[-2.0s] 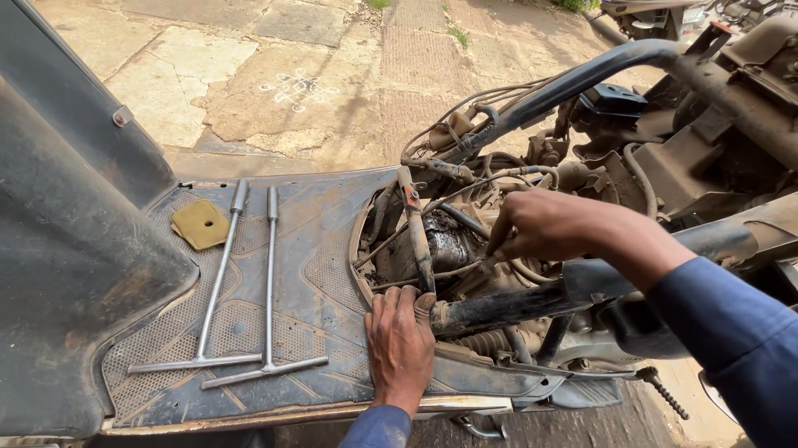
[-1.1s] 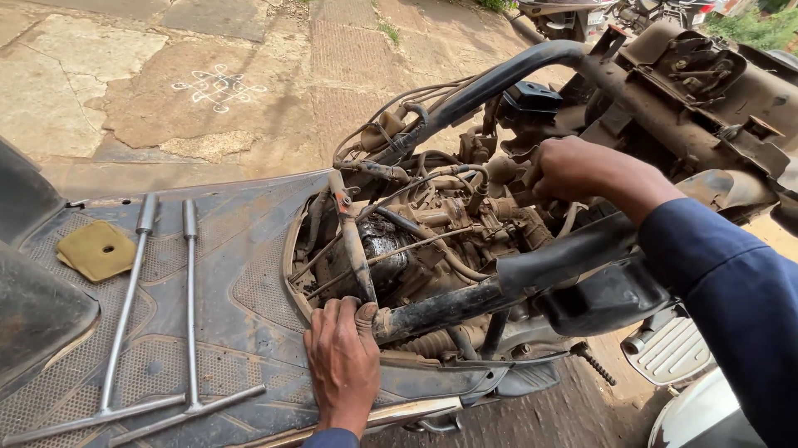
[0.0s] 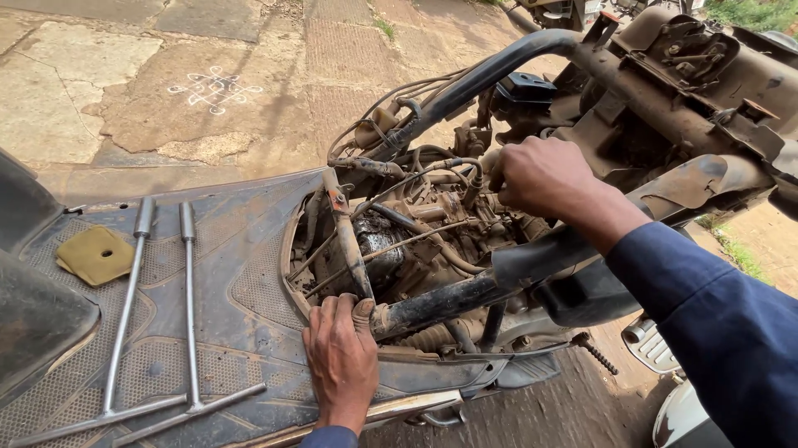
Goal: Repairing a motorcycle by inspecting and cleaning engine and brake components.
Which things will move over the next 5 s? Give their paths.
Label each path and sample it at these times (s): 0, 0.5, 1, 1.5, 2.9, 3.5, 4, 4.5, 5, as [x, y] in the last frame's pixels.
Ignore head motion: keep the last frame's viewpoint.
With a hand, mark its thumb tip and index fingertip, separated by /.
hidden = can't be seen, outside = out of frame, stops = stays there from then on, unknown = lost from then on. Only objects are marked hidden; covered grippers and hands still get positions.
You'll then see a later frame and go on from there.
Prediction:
flat metal file: [495, 179] [506, 198] [501, 201] [487, 201] [468, 196] [468, 192] [453, 193] [449, 196] [445, 200]
right hand: [504, 205]/[498, 199] [507, 213]/[493, 211] [517, 214]/[494, 213] [506, 197]/[497, 197] [495, 177]/[485, 188] [479, 174]/[485, 184] [458, 181]/[458, 190] [454, 173]/[475, 192] [442, 213]/[442, 209]

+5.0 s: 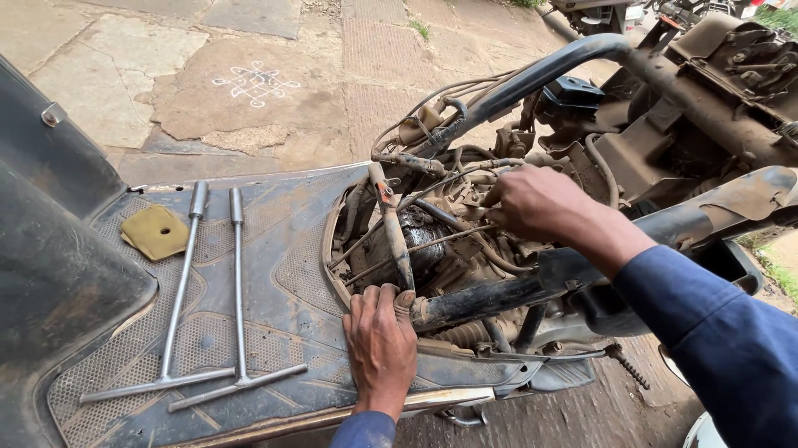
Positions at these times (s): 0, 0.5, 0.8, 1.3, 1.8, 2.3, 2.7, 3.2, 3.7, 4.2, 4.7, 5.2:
flat metal file: [490, 199] [450, 235] [473, 264] [459, 257] [465, 256] [467, 243] [466, 250] [454, 256] [442, 261] [464, 243] [496, 204] [449, 244]
left hand: [400, 300]/[393, 295] [391, 309]/[389, 287] [394, 311]/[388, 285] [393, 309]/[391, 287] [397, 308]/[393, 284] [399, 302]/[391, 285] [393, 302]/[389, 284] [395, 302]/[388, 285] [401, 289]/[390, 286] [394, 290]/[385, 281] [392, 292]/[381, 283] [396, 295]/[393, 283]
right hand: [487, 212]/[486, 209] [463, 226]/[478, 233] [484, 264]/[490, 256] [472, 254]/[471, 246] [484, 244]/[483, 247] [480, 242]/[481, 234] [476, 252]/[480, 245] [466, 248]/[484, 258] [459, 252]/[469, 256] [476, 228]/[484, 238] [470, 241]/[489, 239] [461, 278]/[450, 270]

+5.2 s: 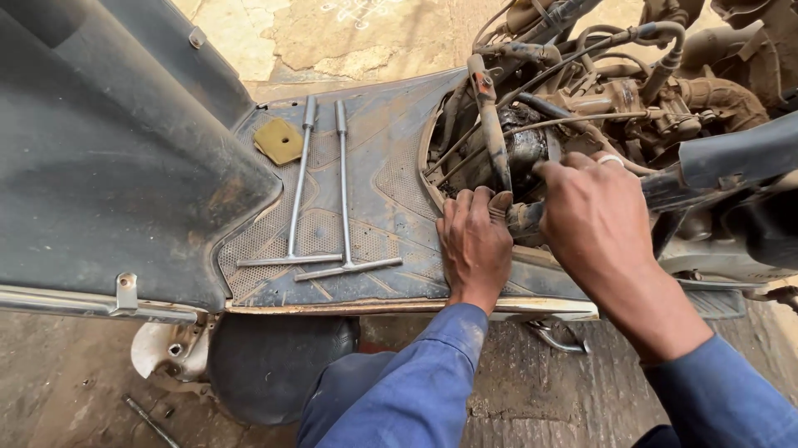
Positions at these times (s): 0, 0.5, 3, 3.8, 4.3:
flat metal file: [552, 149] [576, 146] hidden [299, 359] [233, 346]
round drum brake plate with shoes: [172, 350] [172, 350] [176, 399] [233, 380] [218, 392]
left hand: [489, 209]/[485, 198] [483, 211]/[482, 196] [246, 410]/[189, 371] [215, 388]/[259, 364] [193, 372]/[261, 370]
right hand: [563, 186]/[550, 179] [586, 143]/[580, 134] unknown

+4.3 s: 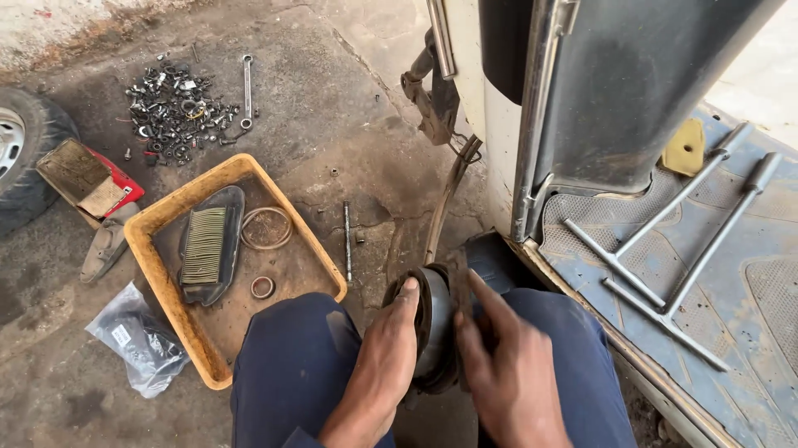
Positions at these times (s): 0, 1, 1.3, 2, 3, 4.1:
flat metal file: [460, 299] [458, 290] [455, 293] [449, 301] [443, 325] [426, 280]
left hand: [407, 282]/[431, 320] [417, 270]/[443, 311] [414, 268]/[443, 297] [415, 275]/[437, 308] [408, 317]/[428, 329] [411, 314]/[422, 322]
right hand: [462, 327]/[476, 277] [462, 333]/[476, 285] [459, 336]/[476, 288] [457, 322]/[468, 283] [445, 342]/[446, 307] [437, 293]/[439, 276]

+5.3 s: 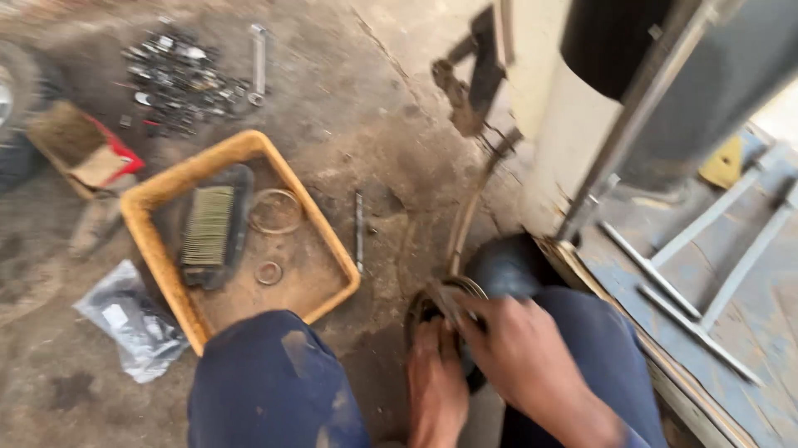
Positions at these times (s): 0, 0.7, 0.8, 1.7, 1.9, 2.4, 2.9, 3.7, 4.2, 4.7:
flat metal file: [454, 311] [456, 280] [460, 299] [471, 314] [486, 304] [520, 297] [496, 309] [493, 297] [476, 309] [484, 310]
round drum brake plate with shoes: [446, 326] [445, 330] [443, 332] [455, 323] [463, 327] [479, 312] [465, 306] [464, 298] [458, 307] [464, 306]
left hand: [443, 326]/[445, 322] [440, 321]/[450, 332] [436, 320]/[447, 334] [435, 297]/[451, 315] [459, 293]/[462, 301] [458, 274]/[476, 301] [451, 275]/[463, 293] [450, 269]/[466, 288] [451, 275]/[468, 283] [455, 267]/[468, 291]
right hand: [460, 318]/[453, 296] [470, 302]/[461, 278] [467, 309]/[460, 288] [486, 345]/[492, 304] [490, 328]/[503, 291] [515, 329]/[538, 280] [499, 327]/[520, 279] [497, 320]/[517, 276] [488, 333]/[509, 285] [495, 322]/[512, 274]

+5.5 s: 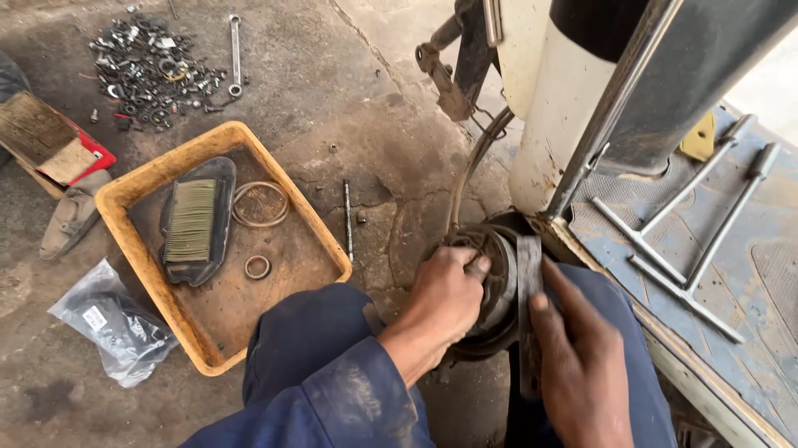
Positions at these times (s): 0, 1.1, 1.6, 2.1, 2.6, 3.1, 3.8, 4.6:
flat metal file: [529, 299] [502, 265] [491, 266] [474, 270] [464, 269] [472, 262] [448, 269] [474, 279]
round drum brake plate with shoes: [484, 289] [466, 290] [454, 291] [456, 286] [435, 286] [436, 285] [385, 273] [438, 277]
left hand: [486, 260]/[485, 274] [457, 254]/[471, 278] [448, 251]/[455, 267] [440, 254]/[447, 265] [428, 243]/[428, 252] [429, 235]/[427, 255] [389, 245]/[403, 257] [437, 235]/[443, 255]
right hand: [536, 297]/[549, 264] [505, 281]/[520, 244] [493, 283]/[506, 247] [476, 292]/[493, 259] [465, 283]/[477, 252] [472, 269]/[487, 242] [457, 285]/[463, 250] [483, 273]/[497, 239]

